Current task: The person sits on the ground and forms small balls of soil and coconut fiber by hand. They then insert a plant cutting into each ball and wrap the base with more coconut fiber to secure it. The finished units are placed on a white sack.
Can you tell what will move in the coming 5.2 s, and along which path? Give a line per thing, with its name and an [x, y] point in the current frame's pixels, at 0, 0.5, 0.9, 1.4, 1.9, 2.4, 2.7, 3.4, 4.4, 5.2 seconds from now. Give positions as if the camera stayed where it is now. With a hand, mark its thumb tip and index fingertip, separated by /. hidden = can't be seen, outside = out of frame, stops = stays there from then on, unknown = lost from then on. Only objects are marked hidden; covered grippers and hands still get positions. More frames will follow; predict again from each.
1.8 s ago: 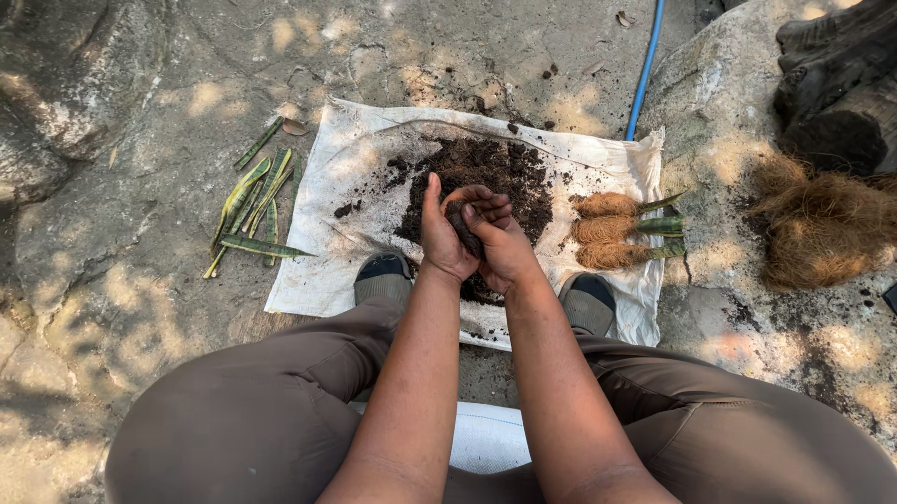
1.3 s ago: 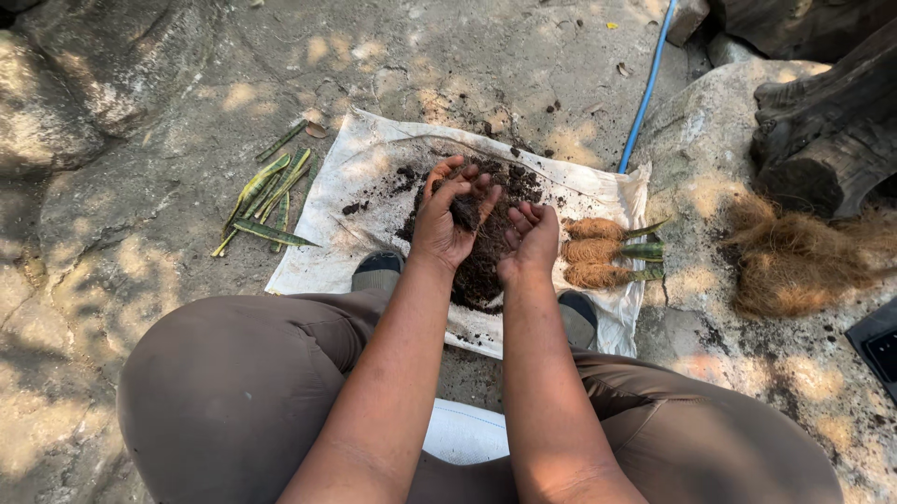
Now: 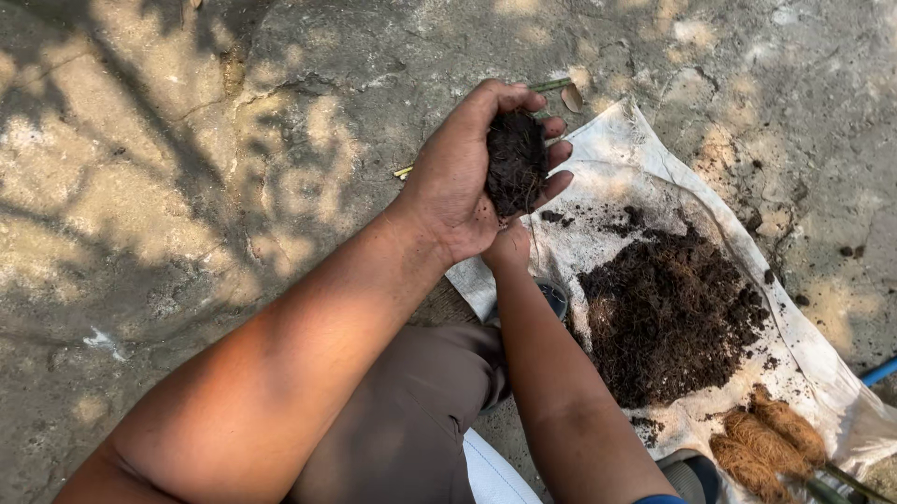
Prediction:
dark soil ball: [514, 162] [558, 217] [738, 451] outside [731, 418] [683, 366] [670, 340] [686, 352] [819, 472] [822, 468]
broad snake plant leaf cutting: hidden hidden outside outside [853, 427] [765, 346] [729, 315] [746, 331] outside outside
left hand: [511, 94]/[538, 108] [594, 148]/[606, 185] [866, 431]/[818, 447] outside [775, 412]/[798, 389] [720, 338]/[728, 340] [700, 323]/[699, 312] [724, 339]/[721, 316] [846, 438]/[894, 453] [888, 487]/[837, 439]
right hand: [477, 222]/[504, 216] [583, 244]/[592, 253] outside outside [847, 412]/[825, 386] [644, 383]/[645, 397] [664, 361]/[655, 362] [694, 364]/[680, 350] outside/[891, 463] outside

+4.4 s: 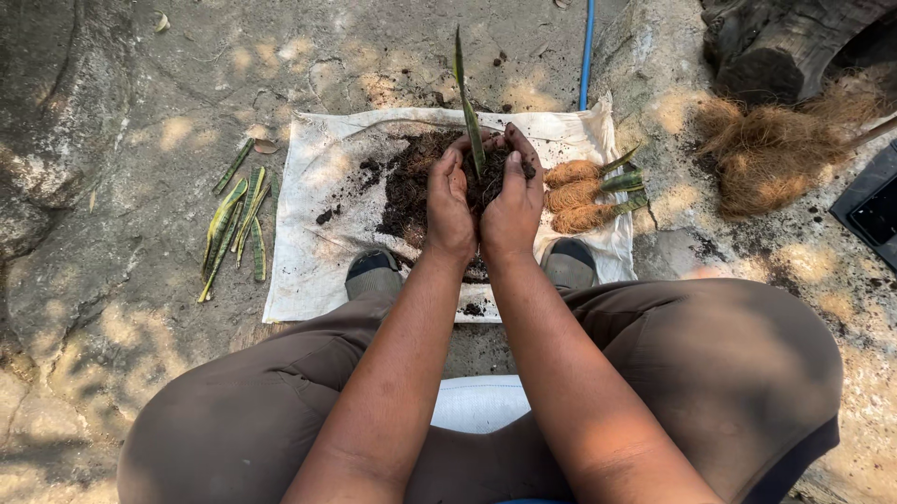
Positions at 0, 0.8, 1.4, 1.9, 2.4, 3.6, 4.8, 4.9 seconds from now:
dark soil ball: [484, 179] [455, 176] [439, 181] [479, 174] [497, 175] [493, 173] [480, 183] [480, 180]
broad snake plant leaf cutting: [469, 115] [438, 124] [390, 120] [490, 97] [536, 93] [551, 107] [546, 94] [550, 91]
left hand: [449, 152]/[483, 133] [475, 151]/[470, 156] [447, 133]/[447, 138] [427, 143]/[449, 93] [460, 161]/[457, 100] [448, 147]/[477, 137] [407, 151]/[447, 135] [412, 145]/[452, 131]
right hand: [517, 158]/[508, 138] [500, 171]/[487, 116] [547, 124]/[498, 96] [497, 131]/[469, 129] [543, 122]/[493, 152] [497, 128]/[493, 149] [480, 138]/[483, 146] [484, 137]/[487, 145]

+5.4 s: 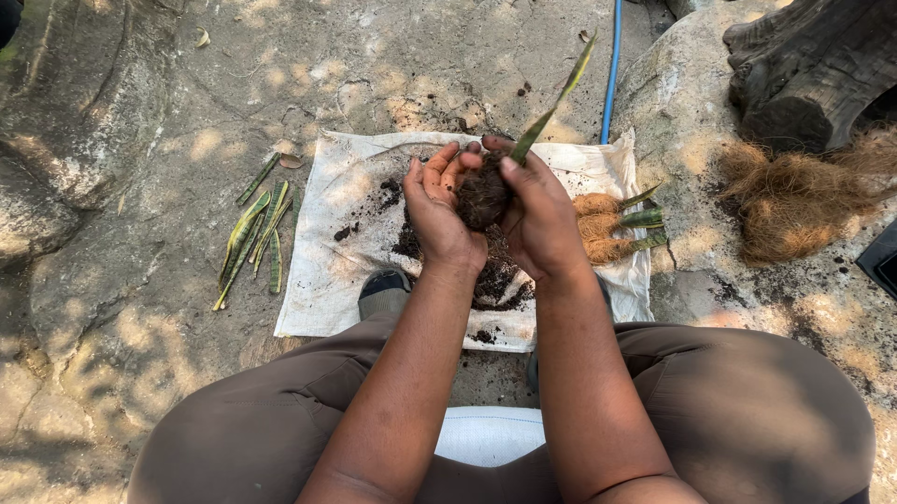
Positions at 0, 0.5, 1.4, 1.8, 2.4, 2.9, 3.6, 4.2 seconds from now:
dark soil ball: [484, 196] [504, 216] [498, 206] [501, 212] [485, 192] [520, 216] [511, 206] [484, 192]
broad snake plant leaf cutting: [547, 115] [580, 134] [562, 130] [567, 138] [557, 104] [603, 118] [578, 130] [472, 99]
left hand: [412, 165]/[457, 145] [440, 176]/[489, 165] [441, 169]/[487, 166] [436, 177]/[488, 171] [405, 169]/[468, 149] [453, 176]/[507, 168] [423, 171]/[473, 153] [516, 165]/[477, 153]
right hand: [512, 161]/[492, 150] [510, 165]/[501, 175] [498, 183]/[492, 164] [489, 173]/[493, 180] [510, 163]/[496, 154] [521, 165]/[528, 175] [517, 160]/[512, 172] [561, 139]/[482, 143]

